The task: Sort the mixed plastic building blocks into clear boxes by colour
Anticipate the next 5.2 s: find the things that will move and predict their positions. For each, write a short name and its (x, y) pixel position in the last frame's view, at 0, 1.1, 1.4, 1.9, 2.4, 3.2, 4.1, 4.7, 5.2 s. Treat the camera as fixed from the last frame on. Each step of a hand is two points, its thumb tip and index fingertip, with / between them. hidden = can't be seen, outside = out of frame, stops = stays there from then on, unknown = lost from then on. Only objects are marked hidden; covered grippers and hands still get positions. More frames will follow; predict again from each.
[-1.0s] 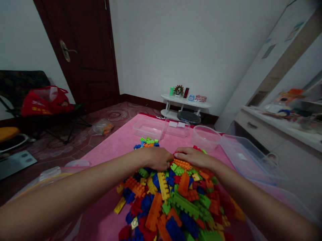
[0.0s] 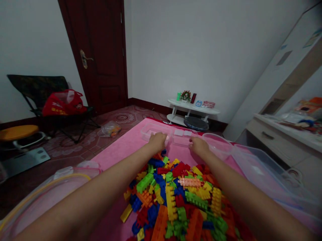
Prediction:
pile of mixed plastic blocks: (176, 201) (176, 201) (176, 201) (176, 201) (184, 209) (176, 197) (177, 208) (176, 211) (174, 209)
small clear box with white labels: (181, 139) (186, 144) (187, 146) stops
round clear container: (217, 146) (216, 146) (215, 149) (220, 153) stops
left hand: (163, 144)/(167, 136) (174, 146)/(179, 145) (175, 146)/(178, 148) (182, 148)/(187, 139) outside/(208, 205) (164, 174)/(165, 162) (199, 233)/(203, 202) (177, 196)/(187, 182) (177, 192)/(182, 178)
right hand: (192, 144)/(191, 141) (214, 152)/(214, 154) (216, 157)/(216, 160) (213, 154)/(215, 147) (212, 191)/(210, 178) (180, 235)/(177, 187) unknown

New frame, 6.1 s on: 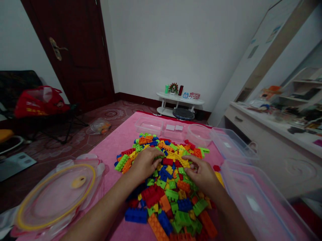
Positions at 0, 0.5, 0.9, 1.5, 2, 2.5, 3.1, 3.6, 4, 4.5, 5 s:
bunch of long yellow blocks: hidden hidden hidden hidden hidden hidden hidden (184, 171) (184, 171) (182, 173) (187, 158)
left hand: (161, 159)/(165, 156) (147, 144)/(153, 141) (141, 145)/(149, 138) (163, 151)/(164, 141) (156, 172)/(156, 153) (155, 167)/(157, 159) (148, 163)/(152, 151) (151, 159)/(157, 150) (148, 163)/(154, 150) (154, 159)/(152, 154) (155, 150)/(154, 152)
right hand: (187, 168)/(182, 158) (182, 168)/(179, 157) (183, 166)/(179, 160) (181, 166)/(178, 153) (178, 169)/(175, 156) (174, 167)/(173, 165) (181, 164)/(177, 160) (193, 164)/(189, 161) (190, 174)/(181, 165) (188, 173)/(181, 170) (187, 158)/(185, 158)

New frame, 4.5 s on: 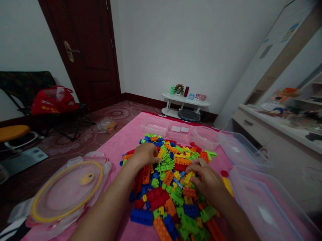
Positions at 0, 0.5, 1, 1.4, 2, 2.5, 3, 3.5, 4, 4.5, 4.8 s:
bunch of long yellow blocks: (189, 177) (195, 161) (188, 162) (192, 166) (192, 166) (192, 166) (192, 166) (183, 163) stops
left hand: (159, 160)/(157, 156) (161, 151)/(160, 153) (183, 162)/(182, 166) (185, 164)/(184, 171) (185, 164)/(184, 170) (185, 165)/(183, 170) (186, 165)/(184, 171) (162, 144)/(164, 142) (162, 144)/(163, 142) (172, 151)/(173, 147) (180, 174)/(187, 163)
right hand: (194, 177)/(187, 174) (194, 161)/(192, 161) (189, 159)/(184, 163) (188, 160)/(187, 162) (188, 161)/(186, 162) (187, 161)/(186, 162) (187, 160)/(186, 162) (196, 161)/(197, 152) (204, 160)/(202, 154) (205, 159)/(208, 156) (204, 159)/(206, 159)

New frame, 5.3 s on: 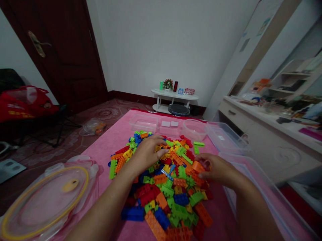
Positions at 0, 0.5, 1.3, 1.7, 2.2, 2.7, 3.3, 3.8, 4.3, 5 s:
bunch of long orange blocks: (198, 167) (193, 171) (180, 144) (173, 120) (168, 131) stops
handful of orange blocks: hidden hidden hidden hidden hidden hidden (191, 162) (200, 171) (198, 147) (180, 120)
left hand: (168, 152)/(169, 147) (172, 161)/(174, 162) (167, 140)/(170, 145) (151, 130)/(154, 133) (147, 127)/(149, 130) (158, 140)/(160, 140) (160, 145)/(161, 144) (162, 148)/(165, 146) (152, 132)/(152, 130) (131, 130)/(129, 127)
right hand: (201, 175)/(195, 161) (198, 182)/(195, 171) (177, 144)/(176, 144) (172, 125)/(174, 123) (172, 113)/(172, 115) (198, 169)/(192, 162) (191, 165)/(191, 158) (209, 179)/(196, 170) (200, 144)/(199, 151) (178, 111)/(177, 116)

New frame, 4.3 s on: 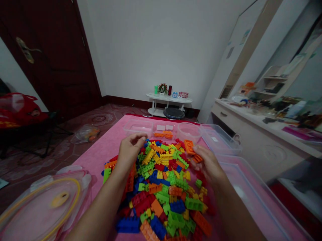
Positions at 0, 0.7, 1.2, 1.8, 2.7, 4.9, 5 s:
handful of orange blocks: (192, 151) (174, 124) (165, 134) stops
handful of yellow blocks: hidden hidden (154, 155) (161, 154) (166, 145) (211, 136) (211, 136)
left hand: (147, 138)/(147, 135) (125, 136)/(123, 133) (129, 136)/(128, 133) (152, 158)/(152, 156) (163, 145)/(166, 142) (152, 141)/(154, 136) (148, 139)/(150, 133)
right hand: (193, 148)/(192, 154) (172, 116)/(171, 121) (168, 126)/(168, 127) (168, 158)/(166, 153) (170, 147)/(168, 143) (204, 148)/(207, 142) (200, 147)/(202, 139)

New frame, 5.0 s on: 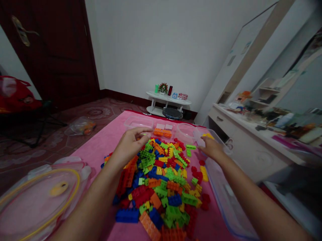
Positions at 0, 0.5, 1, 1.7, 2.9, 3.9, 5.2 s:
bunch of long green blocks: (147, 159) (152, 159) (156, 159) (185, 151) (230, 179) stops
left hand: (152, 136)/(153, 131) (143, 130)/(144, 127) (151, 142)/(153, 138) (148, 158)/(149, 154) (171, 150)/(170, 146) (162, 152)/(166, 148) (165, 148)/(165, 144)
right hand: (197, 148)/(199, 140) (153, 174)/(140, 161) (158, 165)/(155, 157) (185, 146)/(183, 144) (224, 163)/(227, 157) (187, 153)/(185, 153) (186, 157)/(187, 156)

